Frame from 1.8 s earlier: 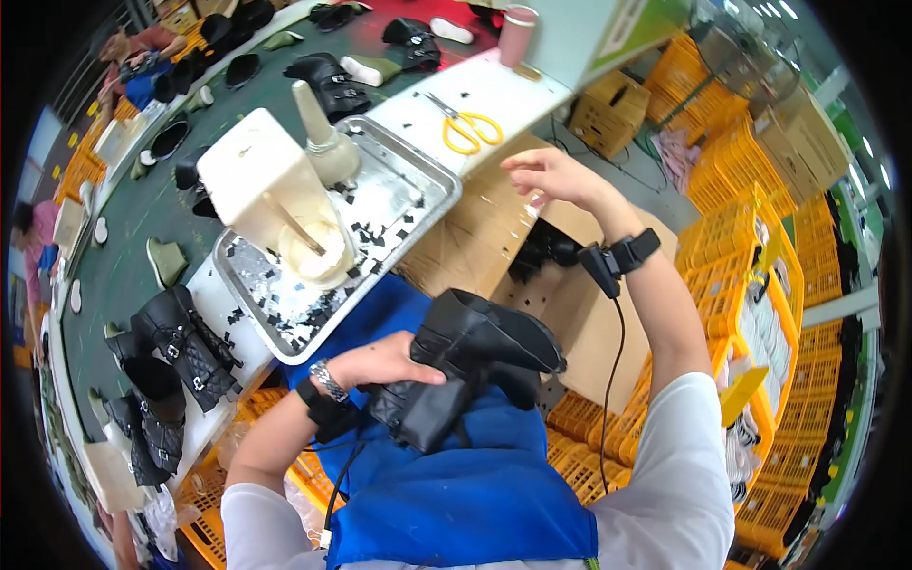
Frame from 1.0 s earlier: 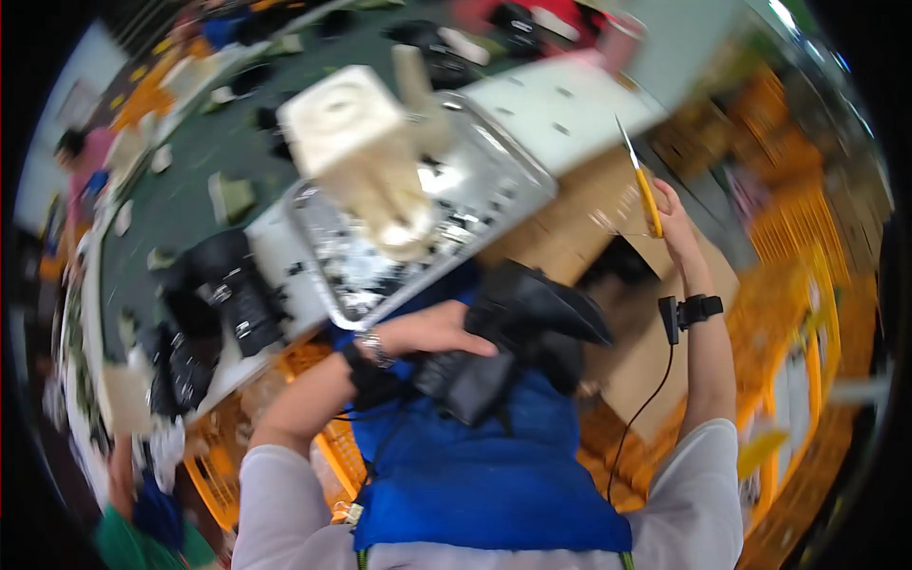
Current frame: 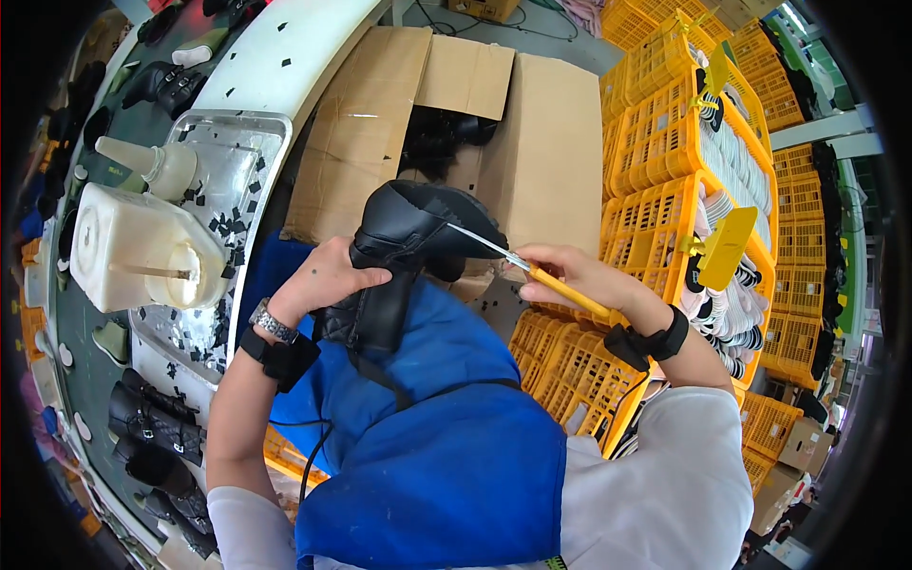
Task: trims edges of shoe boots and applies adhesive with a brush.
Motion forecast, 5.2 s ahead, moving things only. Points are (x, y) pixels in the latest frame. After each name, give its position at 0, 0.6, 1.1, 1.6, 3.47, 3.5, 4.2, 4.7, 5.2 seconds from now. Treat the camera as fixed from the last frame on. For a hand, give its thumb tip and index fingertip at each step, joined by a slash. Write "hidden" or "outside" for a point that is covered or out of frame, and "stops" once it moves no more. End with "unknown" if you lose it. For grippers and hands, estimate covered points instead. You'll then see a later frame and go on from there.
yellow-handled scissors: (533, 271) (521, 280) (517, 288) (519, 286) (504, 312) (504, 313) (500, 311) (497, 311) (549, 191)
pair of black boot uppers: (406, 259) (404, 265) (404, 267) (406, 267) (381, 327) (381, 328) (381, 313) (383, 315) (328, 310)
left hand: (382, 278)/(378, 260) (379, 281)/(377, 264) (382, 286)/(379, 265) (382, 285)/(376, 264) (333, 346)/(346, 325) (332, 344)/(345, 324) (324, 342)/(341, 311) (328, 337)/(344, 314) (266, 338)/(283, 311)
right hand: (518, 298)/(508, 269) (510, 310)/(502, 289) (505, 317)/(504, 290) (504, 311)/(508, 298) (510, 335)/(497, 303) (510, 335)/(496, 303) (499, 334)/(500, 312) (499, 331)/(490, 305) (531, 221)/(527, 194)

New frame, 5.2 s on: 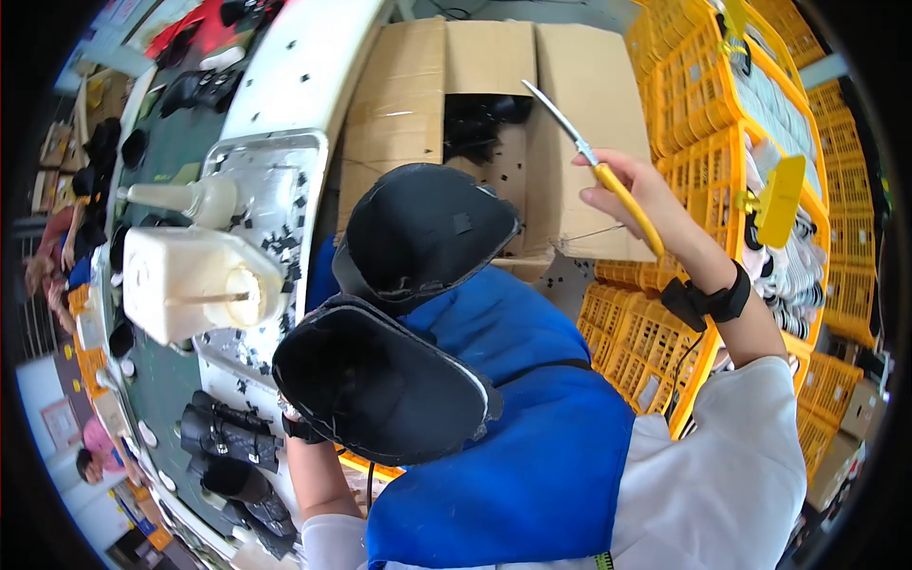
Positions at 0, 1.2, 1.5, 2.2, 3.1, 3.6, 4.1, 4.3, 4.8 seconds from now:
yellow-handled scissors: (598, 168) (314, 74) (316, 77) (323, 74) stops
pair of black boot uppers: (392, 313) (244, 497) stops
black buckled boot upper: hidden hidden hidden hidden hidden hidden (492, 153) (556, 149) (557, 221)
black buckled boot upper: hidden hidden hidden hidden hidden hidden (516, 203) (589, 176) (590, 277)
left hand: (333, 347)/(347, 319) (266, 509)/(239, 517) (266, 521)/(239, 532) (255, 451)/(254, 444) (273, 440)/(287, 419) (273, 435)/(282, 415) (292, 423)/(311, 407) (347, 418)/(329, 394) (520, 294)/(539, 206)
right hand: (585, 200)/(577, 172) (339, 63)/(335, 42) (350, 53)/(349, 31) (525, 148)/(526, 148) (466, 84)/(488, 82) (494, 92)/(511, 86) (535, 141)/(547, 158) (603, 141)/(607, 150) (618, 180)/(593, 190)

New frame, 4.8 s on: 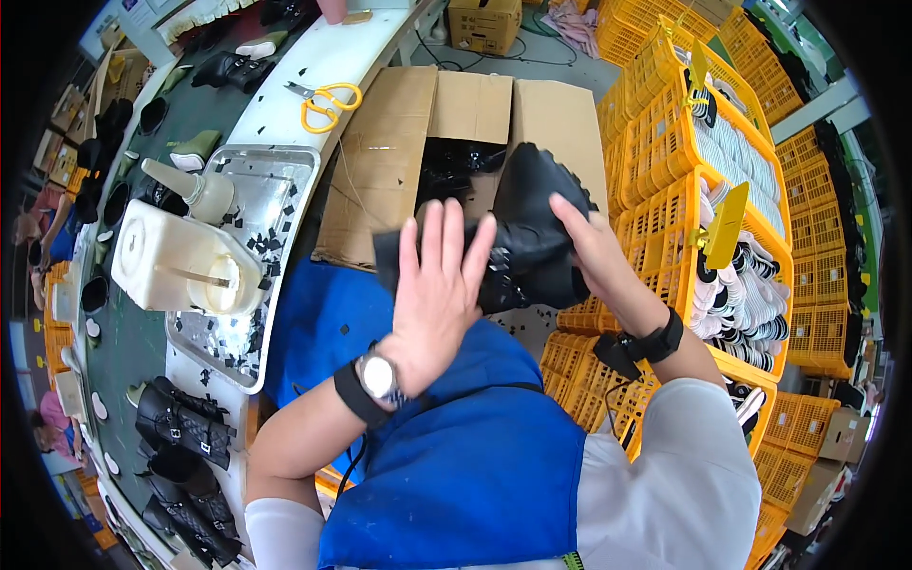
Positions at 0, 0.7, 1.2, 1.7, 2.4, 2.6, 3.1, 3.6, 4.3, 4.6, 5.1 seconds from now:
yellow-handled scissors: (323, 103) (323, 103) (323, 103) (318, 104) (470, 125) (532, 223) (513, 264) (517, 267) (510, 271) (513, 271) (550, 198)
black buckled boot upper: (506, 235) (394, 291) (369, 275) (366, 298) (369, 281) (383, 280) (393, 283) (393, 285) (393, 288) stops
black buckled boot upper: (534, 285) (435, 334) (423, 302) (412, 274) (420, 268) hidden hidden hidden hidden hidden hidden
left hand: (473, 303)/(488, 217) (377, 326)/(354, 285) (359, 313)/(348, 282) (356, 308)/(358, 285) (355, 300)/(356, 276) (366, 298)/(366, 271) (376, 305)/(375, 274) (376, 307)/(374, 277) (377, 308)/(375, 280) (378, 309)/(374, 281) (353, 325)/(363, 288)
right hand: (559, 200)/(540, 213) (448, 360)/(428, 284) (430, 262)/(410, 218) (345, 101)/(339, 96) (450, 144)/(442, 121) (526, 247)/(500, 212) (521, 274)/(490, 244) (516, 291)/(491, 258) (509, 299)/(485, 264) (508, 301)/(490, 272) (537, 222)/(528, 188)

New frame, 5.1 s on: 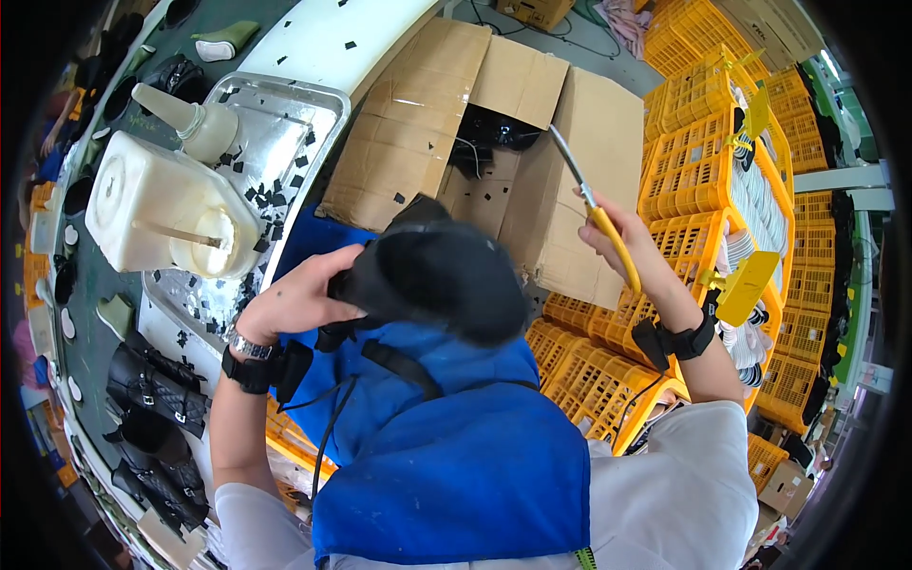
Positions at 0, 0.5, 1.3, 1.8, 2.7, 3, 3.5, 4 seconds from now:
yellow-handled scissors: (598, 214) (579, 254) (577, 278) (573, 282) (561, 286) (562, 290) (559, 147) (365, 40)
black buckled boot upper: (420, 282) (307, 279) (371, 253) (377, 253) (387, 258) (388, 263) (309, 274) hidden
black buckled boot upper: hidden (405, 251) (458, 246) (468, 249) (481, 257) (484, 264) (402, 254) (134, 526)
left hand: (363, 313)/(379, 272) (278, 325)/(303, 278) (348, 310)/(352, 263) (350, 312)/(349, 264) (361, 316)/(359, 288) (361, 314)/(360, 284) (281, 366)/(267, 298) (147, 551)/(142, 556)
right hand: (578, 234)/(575, 195) (564, 266)/(555, 220) (574, 306)/(552, 257) (571, 292)/(552, 250) (548, 306)/(536, 267) (554, 310)/(540, 279) (544, 166)/(540, 136) (383, 42)/(380, 22)

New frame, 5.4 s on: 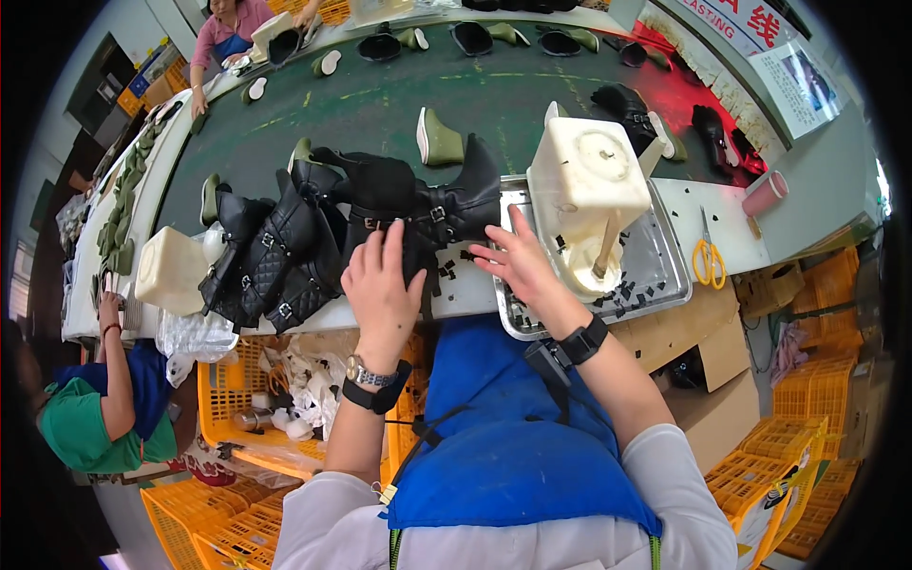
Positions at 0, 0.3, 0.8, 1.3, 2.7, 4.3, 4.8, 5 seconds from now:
black buckled boot upper: (456, 207) (454, 211) (436, 235) stops
black buckled boot upper: (382, 214) (380, 218) (311, 264) (541, 287) (504, 312) (513, 276) (490, 255) (494, 241)
wooden glue brush: (607, 245) (607, 245) (607, 245) hidden (642, 252) (608, 212) (616, 194) (619, 206)
left hand: (414, 279)/(398, 225) (408, 258)/(353, 215) (355, 354)/(312, 284) (544, 365)/(472, 263) (459, 351)/(476, 300) (502, 320)/(480, 265) (482, 310)/(453, 256) (474, 295)/(460, 241)
right hand: (490, 226)/(490, 217) (480, 225)/(481, 231) (513, 238)/(528, 205) (530, 338)/(540, 317) (634, 253)/(636, 252) (587, 219)/(587, 220) (596, 201)/(591, 201) (603, 208)/(597, 211)

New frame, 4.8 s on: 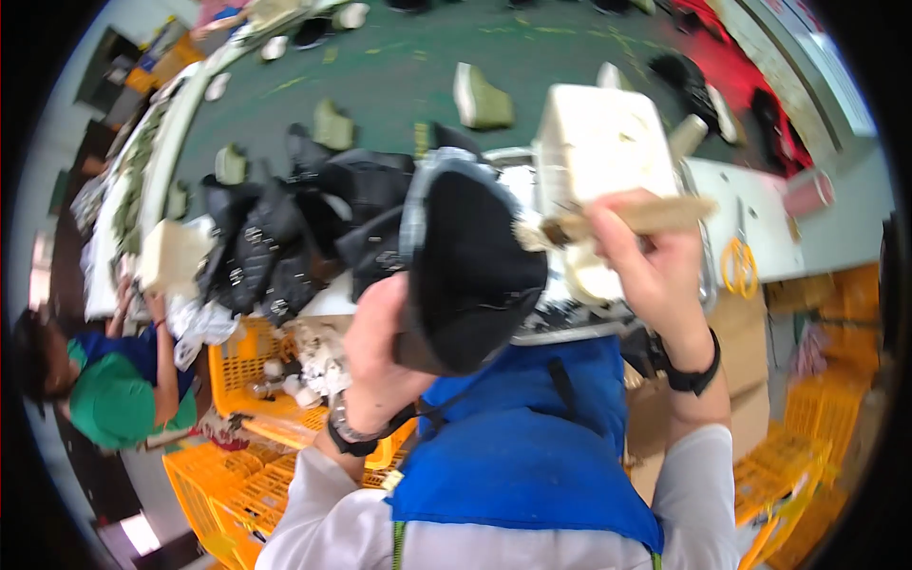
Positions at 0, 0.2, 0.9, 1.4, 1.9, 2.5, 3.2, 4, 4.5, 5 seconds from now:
black buckled boot upper: (463, 271) (466, 256) (446, 228) (449, 239) (413, 266) (495, 337) (505, 349) (413, 136) (581, 51) (581, 71)
wooden glue brush: (620, 219) (624, 232) (583, 261) (590, 239) (689, 151) (539, 238) (579, 234) (782, 226) (754, 363) (762, 344)
left hand: (453, 331)/(414, 277) (446, 313)/(420, 262) (433, 288)/(402, 243) (433, 302)/(412, 263) (355, 297)/(408, 239) (450, 296)/(498, 320) (447, 277)/(503, 290) (316, 55)/(415, 58) (609, 45)/(565, 7) (541, 56)/(549, 20)
right hand: (595, 219)/(590, 216) (606, 226)/(599, 226) (554, 268)/(552, 262) (566, 240)/(561, 235) (708, 135)/(674, 135) (522, 256)/(511, 249) (564, 250)/(578, 254) (796, 217)/(775, 212) (769, 362)/(760, 362) (776, 341)/(768, 340)

